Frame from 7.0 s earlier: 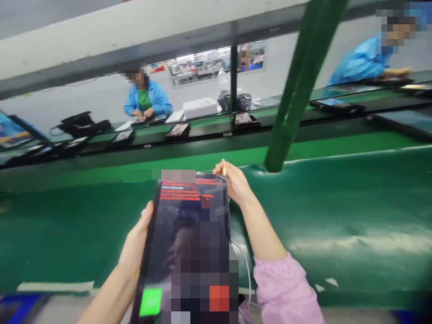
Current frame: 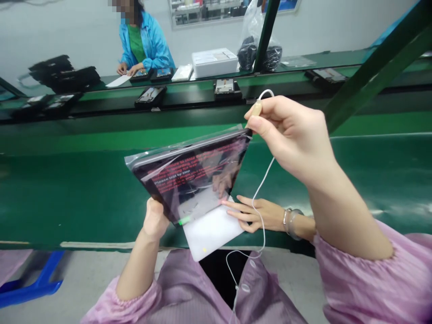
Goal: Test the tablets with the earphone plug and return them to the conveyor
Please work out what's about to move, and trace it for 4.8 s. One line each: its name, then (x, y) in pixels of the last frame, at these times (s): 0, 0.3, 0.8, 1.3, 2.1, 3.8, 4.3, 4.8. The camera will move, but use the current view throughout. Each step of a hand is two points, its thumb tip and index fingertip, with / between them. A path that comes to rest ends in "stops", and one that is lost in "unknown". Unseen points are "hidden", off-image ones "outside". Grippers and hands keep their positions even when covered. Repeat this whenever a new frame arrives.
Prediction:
black tablet with protective film: (194, 176) (194, 173) (197, 173) (194, 173) (190, 175) hidden hidden (183, 192)
white earphone cable with plug: (257, 196) (261, 194) (251, 192) (246, 193) (235, 194) (333, 88) (313, 72) (288, 107)
left hand: (153, 202)/(177, 181) (152, 193)/(176, 176) (153, 190)/(180, 181) (181, 208)/(184, 190) (140, 184)/(167, 172) unknown
right hand: (245, 118)/(247, 125) (245, 118)/(244, 125) (232, 116)/(236, 120) (228, 123)/(234, 125) (218, 118)/(221, 120) (238, 109)/(245, 133) (221, 121)/(231, 145) (218, 127)/(234, 142)

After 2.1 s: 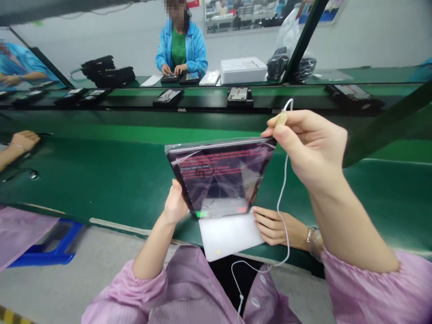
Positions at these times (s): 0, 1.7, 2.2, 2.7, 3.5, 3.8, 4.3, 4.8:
black tablet with protective film: (219, 176) hidden hidden (208, 191) (210, 183) (212, 184) (253, 237) (270, 252)
white earphone cable with plug: (279, 200) hidden hidden (355, 122) (299, 212) (300, 211) (299, 132) (282, 156)
right hand: (273, 126)/(271, 127) (304, 119)/(303, 143) (279, 128)/(287, 152) (269, 134)/(286, 150) (258, 119)/(258, 137) (261, 126)/(260, 131) (271, 137)/(263, 141) (268, 146)/(261, 153)

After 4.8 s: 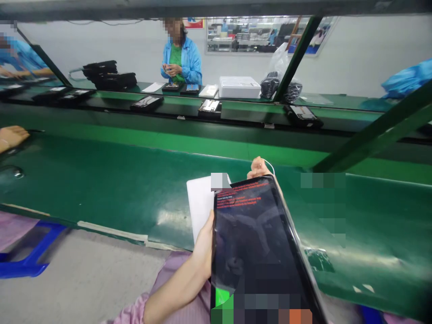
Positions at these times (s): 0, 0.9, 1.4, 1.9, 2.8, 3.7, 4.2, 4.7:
black tablet with protective film: (260, 257) (219, 216) (216, 208) (213, 199) (212, 200) (211, 187) (211, 174) (211, 174)
white earphone cable with plug: (271, 167) (339, 212) hidden hidden (322, 207) (322, 207) hidden hidden
left hand: (218, 210)/(240, 215) (197, 188)/(208, 195) unknown
right hand: (260, 157)/(254, 163) (313, 218)/(313, 224) unknown

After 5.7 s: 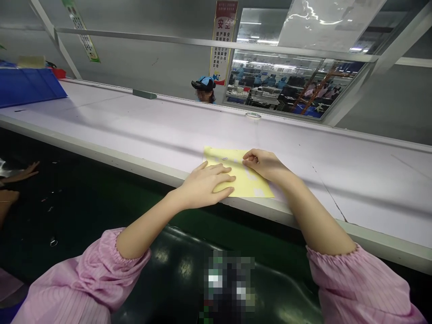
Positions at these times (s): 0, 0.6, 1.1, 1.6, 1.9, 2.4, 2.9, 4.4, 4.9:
yellow sticker sheet: (240, 174) (239, 173) (239, 174) (239, 173) (238, 173) (240, 174) (240, 173) (251, 200) (259, 251)
left hand: (232, 189)/(234, 183) (233, 189)/(234, 182) (234, 189)/(235, 182) (234, 189)/(235, 183) (234, 189)/(235, 182) (235, 189)/(235, 183) (234, 189)/(235, 183) (230, 222)/(244, 224) (227, 252)/(231, 241)
right hand: (245, 162)/(244, 161) (245, 162)/(243, 162) (245, 163)/(244, 164) (245, 162)/(244, 163) (246, 162)/(244, 164) (245, 162)/(246, 163) (245, 160)/(246, 164) (231, 177)/(234, 171) (247, 219)/(255, 206)

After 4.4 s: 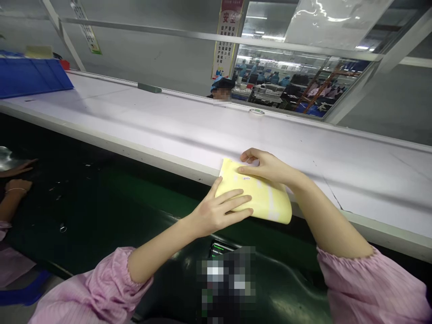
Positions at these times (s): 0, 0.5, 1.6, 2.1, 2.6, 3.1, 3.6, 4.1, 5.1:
yellow sticker sheet: (254, 192) (260, 234) (242, 275) (242, 204) (242, 150) (242, 150) (242, 150) hidden hidden
small white sticker: hidden (261, 210) (256, 265) (314, 305) outside outside outside (224, 292) hidden
left hand: (235, 208)/(249, 210) (235, 230)/(237, 223) (242, 272)/(256, 277) unknown
right hand: (236, 168)/(239, 162) (253, 202)/(260, 192) (266, 264)/(258, 270) (322, 309)/(309, 307) outside outside outside (227, 292)/(227, 293) outside

